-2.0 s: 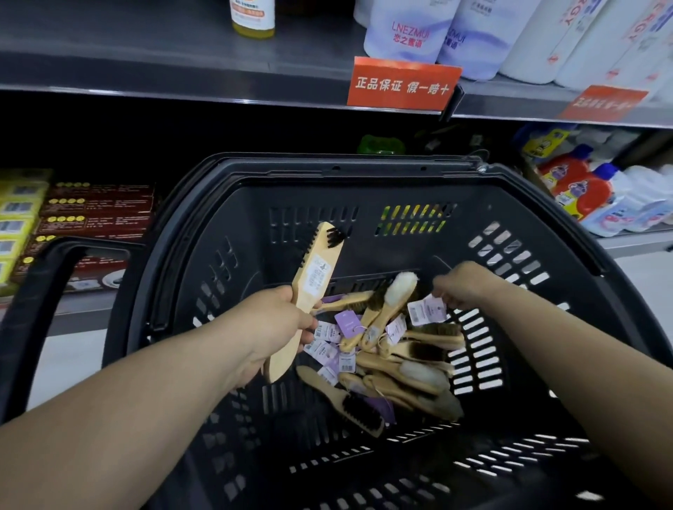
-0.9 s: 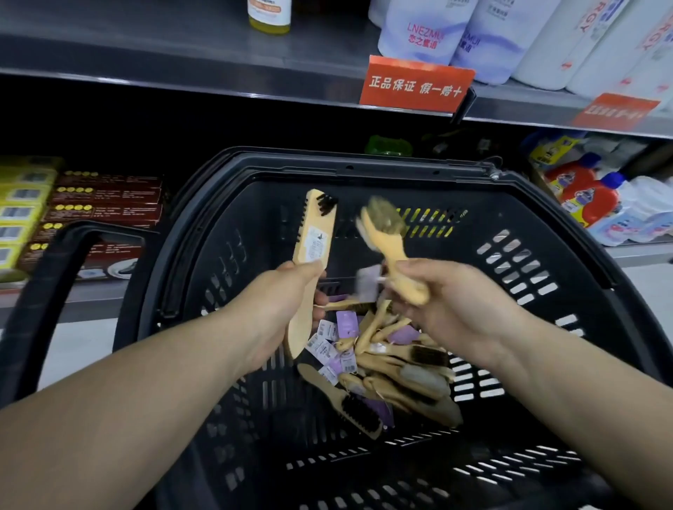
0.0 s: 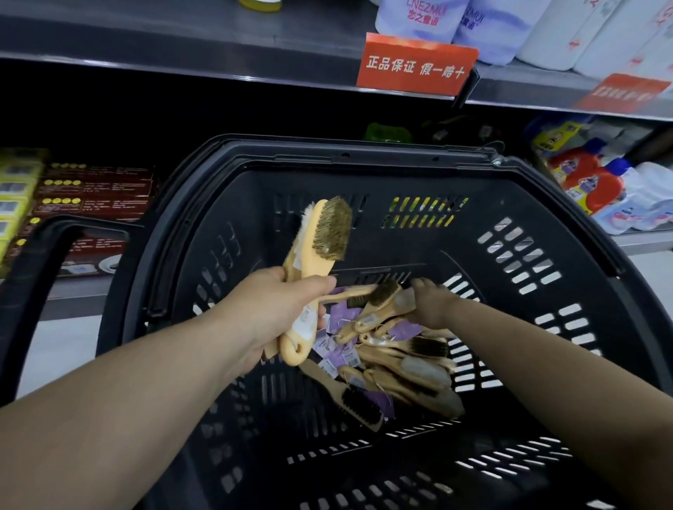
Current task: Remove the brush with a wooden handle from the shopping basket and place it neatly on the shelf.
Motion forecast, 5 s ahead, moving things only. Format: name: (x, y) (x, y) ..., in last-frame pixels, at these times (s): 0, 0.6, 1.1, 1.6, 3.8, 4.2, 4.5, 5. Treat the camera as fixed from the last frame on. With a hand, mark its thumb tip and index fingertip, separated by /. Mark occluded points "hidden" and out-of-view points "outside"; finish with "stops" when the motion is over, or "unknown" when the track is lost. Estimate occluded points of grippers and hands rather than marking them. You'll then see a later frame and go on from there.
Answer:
wooden brush with black bristles: (291, 268) (292, 264) (306, 265) (302, 274) (285, 259) (226, 203) (27, 161) outside
wooden brush with brown and white bristles: (314, 273) (315, 282) (335, 254) (328, 280) (309, 263) (258, 201) (93, 158) outside
wooden brush with white bristles: (387, 309) (385, 333) (351, 298) (342, 309) (314, 299) (275, 227) (63, 125) outside
wooden brush with brown bristles: hidden hidden hidden hidden (341, 291) (316, 219) (191, 153) outside
wooden brush with brown bristles: (405, 367) (405, 367) (405, 367) (405, 367) hidden (393, 250) (291, 170) outside
left hand: (335, 278)/(326, 280) (338, 288)/(326, 279) (350, 282)/(347, 282) (354, 330)/(334, 296) (331, 316)/(320, 306) (314, 247)/(299, 241) (198, 194)/(200, 187) outside
right hand: (409, 313)/(415, 281) (410, 324)/(398, 308) (396, 278)/(367, 252) (390, 348)/(383, 332) unknown

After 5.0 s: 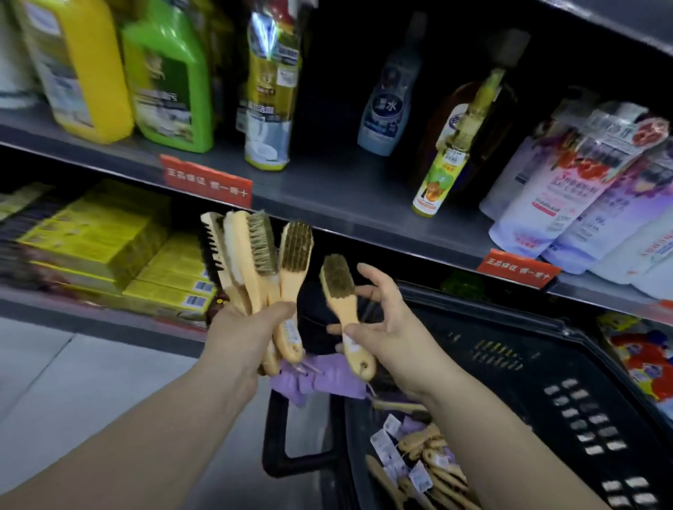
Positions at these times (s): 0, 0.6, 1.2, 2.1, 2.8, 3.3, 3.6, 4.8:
wooden brush with black bristles: (226, 279) (250, 341) (198, 289) (225, 280) (231, 292) (242, 291) (244, 294) (275, 302)
wooden brush with brown and white bristles: (254, 279) (278, 329) (219, 287) (241, 281) (247, 295) (258, 298) (261, 302) (291, 307)
wooden brush with white bristles: (273, 289) (248, 291) (231, 292) (250, 286) (260, 298) (269, 305) (273, 309) (331, 314)
wooden brush with brown bristles: (291, 286) (309, 319) (246, 293) (264, 284) (273, 299) (330, 310) (318, 313) (317, 308)
wooden brush with brown bristles: (347, 313) (343, 281) (310, 314) (312, 315) (299, 301) (302, 307) stops
left hand: (292, 305)/(279, 308) (318, 340)/(313, 342) (241, 305)/(233, 308) (261, 294)/(252, 292) (270, 310)/(266, 306) (276, 314)/(272, 309) (279, 315)/(273, 311) (296, 312)/(302, 312)
right hand: (341, 325)/(352, 265) (335, 291)/(329, 277) (309, 320)/(305, 327) (304, 328)/(305, 329) (291, 305)/(279, 311) (327, 318)/(328, 317) (316, 322)/(320, 320) (330, 329)/(333, 325)

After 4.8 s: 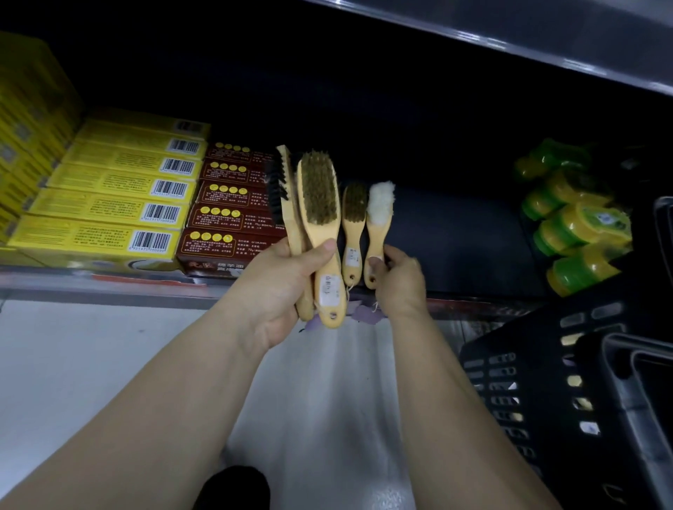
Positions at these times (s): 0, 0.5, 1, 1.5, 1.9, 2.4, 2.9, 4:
wooden brush with black bristles: (291, 226) (302, 217) (328, 242) (382, 217) (426, 240) (412, 242) stops
wooden brush with brown and white bristles: (323, 233) (368, 212) (400, 235) stops
left hand: (334, 243)/(344, 240) (329, 231)/(344, 233) (351, 261)/(354, 259) (390, 236)/(393, 239) (397, 293)/(400, 264) (401, 304)/(405, 275) (595, 218)/(621, 212) outside
right hand: (378, 254)/(379, 245) (363, 265)/(360, 257) (397, 258)/(396, 254) (387, 273)/(378, 264) (423, 267)/(415, 268) (423, 277)/(441, 259) (585, 144)/(614, 118) (601, 352)/(626, 358)

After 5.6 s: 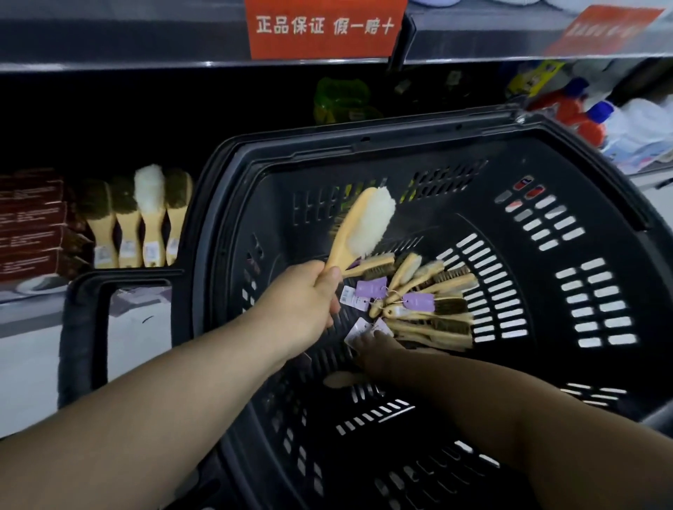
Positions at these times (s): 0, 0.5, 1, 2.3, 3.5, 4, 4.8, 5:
wooden brush with white bristles: (347, 247) (335, 253) (313, 265) (301, 244) (298, 246) (304, 249) (305, 241) (288, 226)
wooden brush with black bristles: (352, 378) (347, 367) (338, 352) (315, 286) (342, 291) (343, 296) (331, 318) hidden
wooden brush with brown bristles: hidden hidden (402, 366) (392, 355) (356, 287) (361, 289) (382, 260) (388, 241)
wooden brush with brown bristles: hidden hidden hidden hidden (421, 345) (414, 334) (392, 300) (409, 283)
left hand: (334, 261)/(348, 281) (318, 257)/(341, 278) (311, 289)/(325, 296) (328, 311)/(329, 292) (328, 318)/(321, 301) (335, 318)/(325, 298) (353, 308)/(349, 284) (350, 297)/(348, 275)

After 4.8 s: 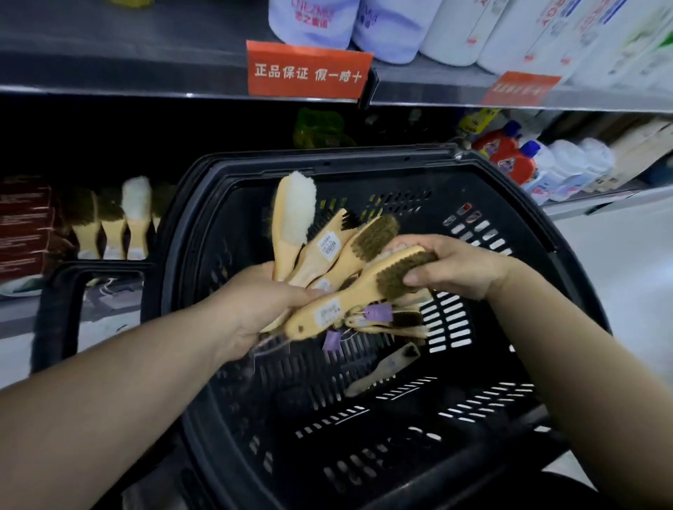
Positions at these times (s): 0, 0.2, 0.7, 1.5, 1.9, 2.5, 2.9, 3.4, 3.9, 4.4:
wooden brush with white bristles: (288, 242) (277, 225) (34, 227) outside (7, 248) (55, 216) (69, 215) (123, 227) (114, 223) (141, 217)
wooden brush with black bristles: (318, 258) (313, 242) (140, 214) (44, 240) (79, 233) (108, 218) (117, 216) (166, 229) (161, 232) (179, 228)
wooden brush with brown bristles: (352, 258) (356, 238) (160, 202) (58, 228) (92, 216) (121, 216) (126, 213) (178, 219) (234, 215) (232, 217)
wooden brush with brown bristles: (361, 291) (372, 271) (168, 241) (58, 242) (99, 221) (203, 229) (194, 220) (178, 218) (157, 215) (157, 215)
black plastic shopping basket: (379, 326) (379, 326) (379, 326) (462, 289) (456, 298) stops
left hand: (328, 298)/(325, 279) (326, 284)/(324, 268) (157, 290)/(159, 258) (78, 259)/(77, 265) (107, 242)/(107, 248) (114, 241)/(117, 247) (126, 235)/(113, 232) (167, 247)/(163, 240) (151, 241)/(148, 236) (158, 233)/(170, 228)
right hand: (398, 284)/(377, 268) (407, 241)/(391, 228) (241, 155)/(217, 151) (234, 263)/(244, 269) (110, 244)/(100, 254) (202, 240)/(197, 242) (212, 238)/(215, 243) (170, 238)/(164, 244) (230, 228)/(232, 228) (160, 256)/(151, 249)

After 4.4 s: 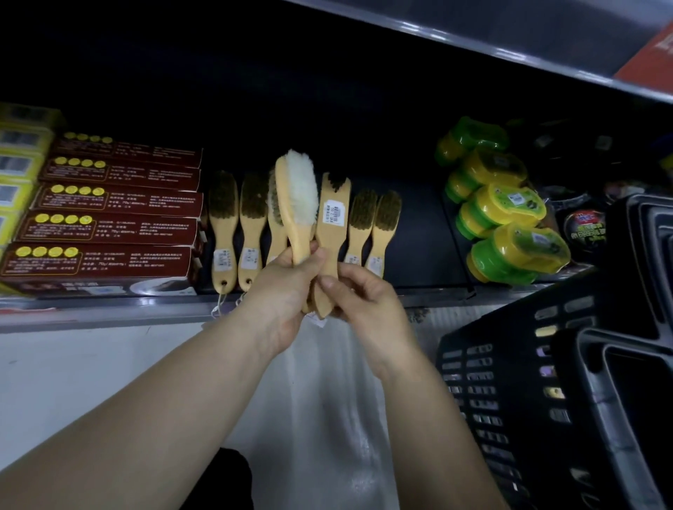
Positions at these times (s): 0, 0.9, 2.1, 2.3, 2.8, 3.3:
wooden brush with white bristles: (299, 221) (346, 232) (439, 246) stops
wooden brush with black bristles: (330, 240) (405, 235) stops
left hand: (324, 246)/(330, 240) (356, 266)/(354, 248) (344, 265)/(366, 251) (451, 227)/(472, 218) outside outside
right hand: (323, 277)/(313, 266) (366, 273)/(348, 280) (390, 206)/(410, 195) (490, 151)/(503, 129) outside (550, 389)/(561, 364)

